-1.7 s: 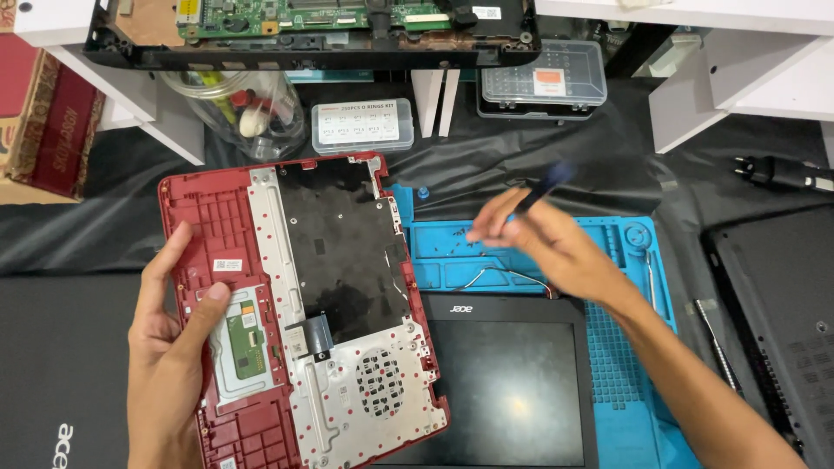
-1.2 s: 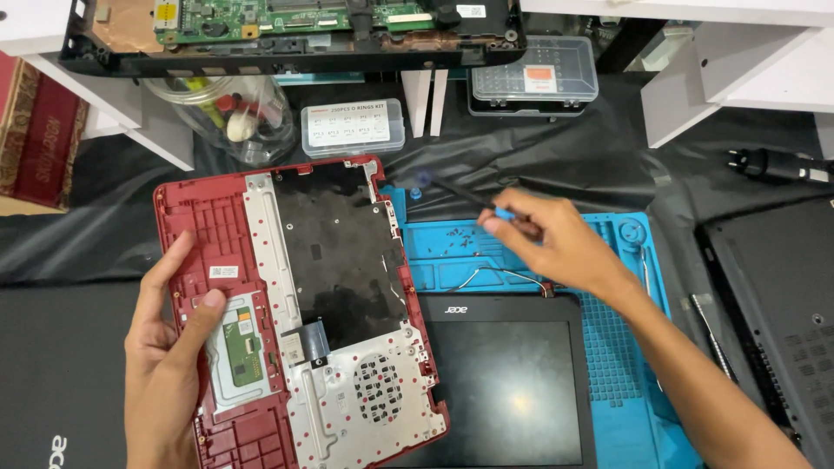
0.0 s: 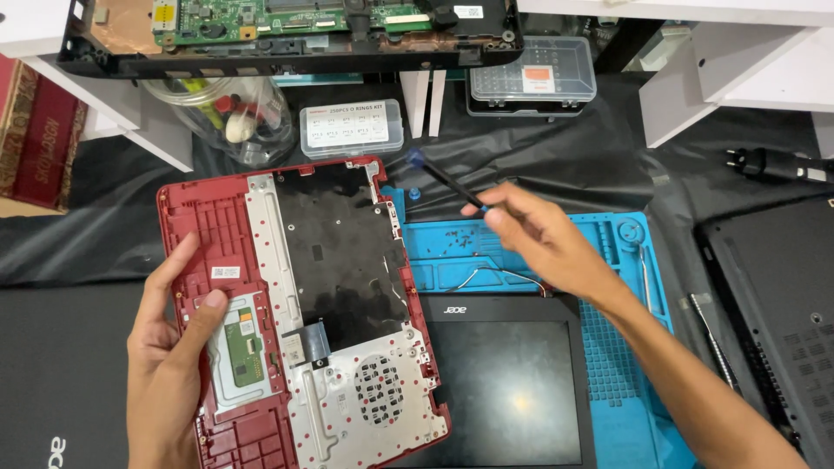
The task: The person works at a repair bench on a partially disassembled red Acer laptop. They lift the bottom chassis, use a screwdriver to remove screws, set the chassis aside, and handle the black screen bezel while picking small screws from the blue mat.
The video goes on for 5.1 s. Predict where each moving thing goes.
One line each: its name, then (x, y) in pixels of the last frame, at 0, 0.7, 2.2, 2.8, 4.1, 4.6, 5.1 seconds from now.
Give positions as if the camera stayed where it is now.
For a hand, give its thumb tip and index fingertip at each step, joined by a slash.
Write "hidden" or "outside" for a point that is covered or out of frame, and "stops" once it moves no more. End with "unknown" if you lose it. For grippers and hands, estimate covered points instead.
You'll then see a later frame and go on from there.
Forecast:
red laptop chassis with touchpad: (302, 323) (320, 330) (431, 339) (438, 348) (426, 352) (433, 353) (445, 352)
black and blue screwdriver: (469, 198) (493, 209) (495, 239) (500, 248) (483, 307) (472, 312) (469, 313)
left hand: (219, 295)/(193, 239) (239, 296)/(234, 251) (391, 324)/(395, 308) (405, 330)/(406, 326) (368, 311)/(382, 272) (374, 309)/(390, 273) (382, 308)/(392, 263)
right hand: (485, 226)/(474, 215) (479, 227)/(475, 220) (474, 262)/(485, 232) (496, 267)/(485, 226) (519, 293)/(576, 281) (497, 338)/(557, 285) (506, 338)/(558, 292)

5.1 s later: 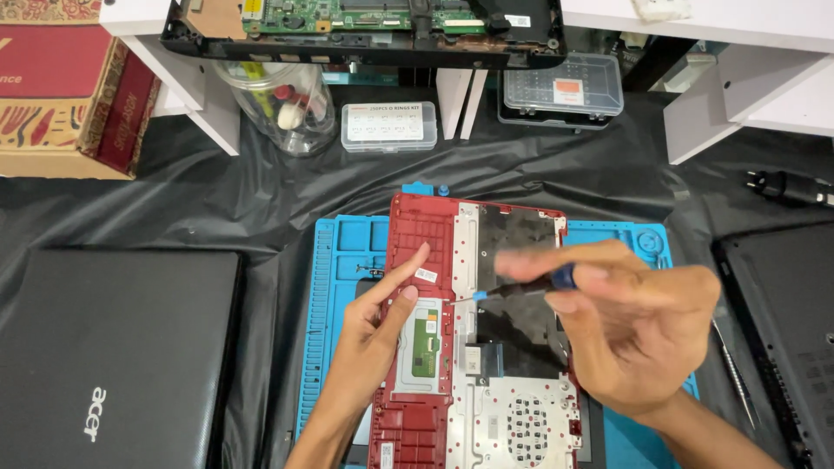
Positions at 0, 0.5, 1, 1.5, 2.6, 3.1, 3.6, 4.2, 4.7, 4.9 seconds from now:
red laptop chassis with touchpad: (474, 339) (478, 338) (479, 340) (475, 337) (465, 321) stops
black and blue screwdriver: (516, 289) (522, 293) (527, 307) (517, 306) (622, 216) stops
left hand: (418, 292)/(429, 251) (424, 295)/(433, 252) (424, 297)/(435, 256) (422, 295)/(435, 255) (403, 290)/(406, 254) stops
right hand: (548, 316)/(605, 272) (556, 315)/(601, 270) (541, 328)/(587, 295) (546, 327)/(565, 301) (570, 226)/(576, 197) (565, 228)/(564, 206) stops

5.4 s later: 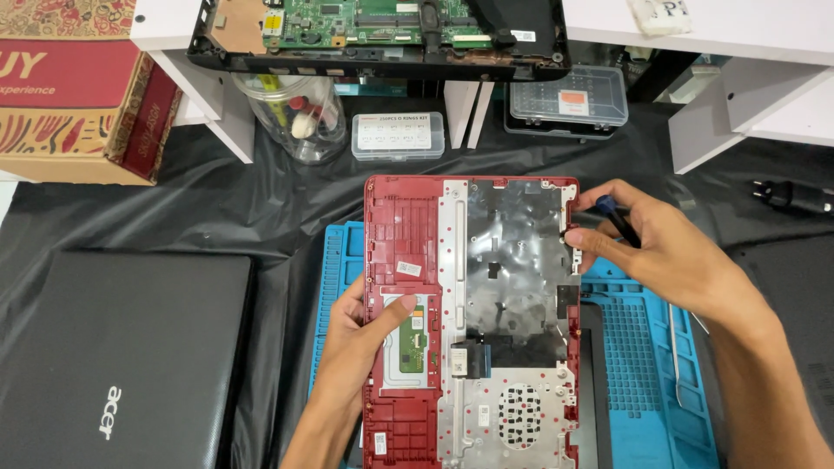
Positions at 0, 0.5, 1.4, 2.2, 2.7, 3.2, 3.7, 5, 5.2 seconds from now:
red laptop chassis with touchpad: (469, 326) (464, 325) (697, 366) (755, 351) stops
black and blue screwdriver: (622, 225) (617, 227) outside (724, 319) (647, 347) stops
black Acer screen bezel: (593, 382) (593, 382) (593, 382) (593, 382) (593, 382) (593, 382) (480, 407) (451, 388) (467, 375)
left hand: (413, 299)/(413, 266) (413, 299)/(411, 271) (653, 344)/(645, 333) outside/(581, 453) outside/(499, 445) outside/(510, 449) outside/(509, 451) outside/(482, 444) (355, 404)/(342, 388)
right hand: (567, 237)/(567, 217) (573, 237)/(571, 218) (826, 276)/(827, 281) (763, 336)/(760, 281) (585, 438)/(593, 397) outside/(542, 440) outside/(524, 441) outside/(535, 441) outside/(537, 442)

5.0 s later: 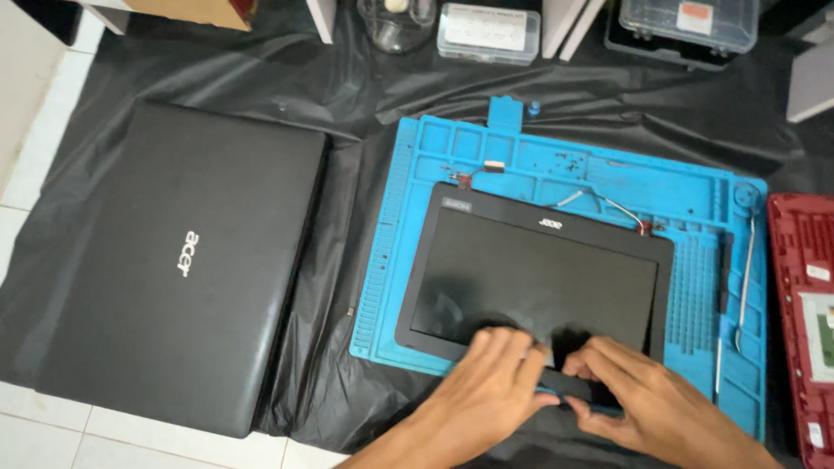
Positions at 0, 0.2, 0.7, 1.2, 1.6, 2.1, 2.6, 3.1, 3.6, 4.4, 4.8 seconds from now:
left hand: (537, 390)/(532, 359) (414, 295)/(403, 278) (385, 275)/(377, 269) (405, 318)/(404, 314) (386, 309)/(399, 312) (383, 278)/(367, 277) (378, 272)/(386, 260) (376, 280)/(391, 255) (394, 297)/(382, 272) (423, 362)/(389, 325) (418, 298)/(400, 274)
right hand: (574, 413)/(576, 375) (573, 415)/(577, 377) (571, 407)/(575, 373) (573, 405)/(572, 371) (573, 406)/(573, 371) (571, 404)/(573, 372) (566, 401)/(572, 378) (557, 399)/(565, 380) stops

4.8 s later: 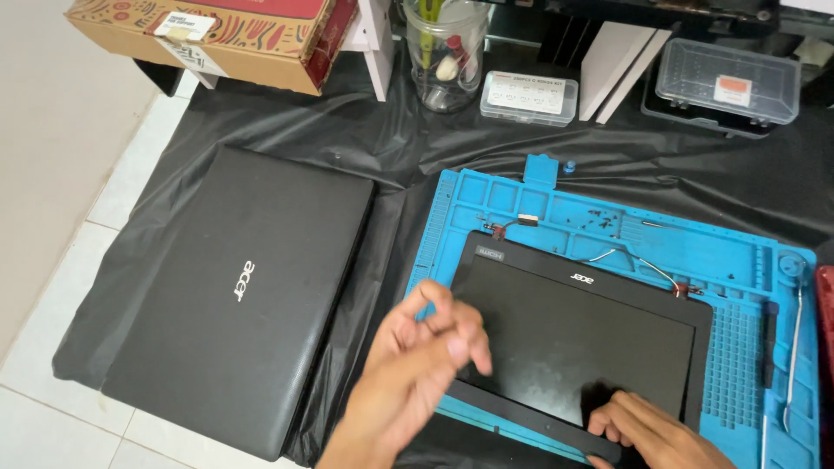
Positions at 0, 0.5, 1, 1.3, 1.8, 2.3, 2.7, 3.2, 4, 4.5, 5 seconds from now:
black Acer screen bezel: (571, 343) (562, 338) (564, 340) (568, 339) (587, 357) (613, 371) (637, 417) (809, 250) outside (830, 233) (830, 233)
left hand: (460, 339)/(444, 315) (438, 218)/(433, 210) (462, 214)/(468, 204) (465, 218)/(475, 201) (520, 444)/(522, 394) (495, 378)/(486, 343) (505, 346)/(502, 295) (555, 324)/(566, 266) (573, 334)/(595, 306) (560, 327)/(579, 303) (558, 324)/(572, 300)
right hand: (594, 457)/(602, 436) (587, 453)/(595, 432) (582, 457)/(591, 432) (589, 452)/(598, 425) outside/(631, 453) outside outside outside outside (784, 311)/(778, 286) (776, 317)/(787, 304)

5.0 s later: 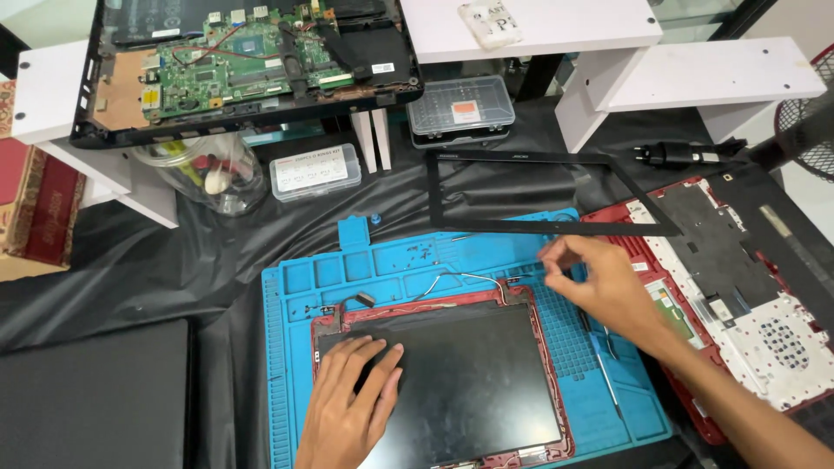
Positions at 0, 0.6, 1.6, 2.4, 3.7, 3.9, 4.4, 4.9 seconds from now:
left hand: (397, 375)/(395, 350) (397, 372)/(396, 348) (396, 371)/(395, 348) (393, 371)/(394, 349) (449, 385)/(452, 361) (463, 388)/(465, 360) (445, 372)/(446, 345) (432, 373)/(433, 347)
right hand: (546, 277)/(548, 263) (565, 269)/(570, 267) (598, 261)/(587, 265) (609, 256)/(599, 265) (746, 208)/(744, 208) (651, 224)/(654, 222) (577, 225)/(576, 219) (570, 221)/(571, 213)

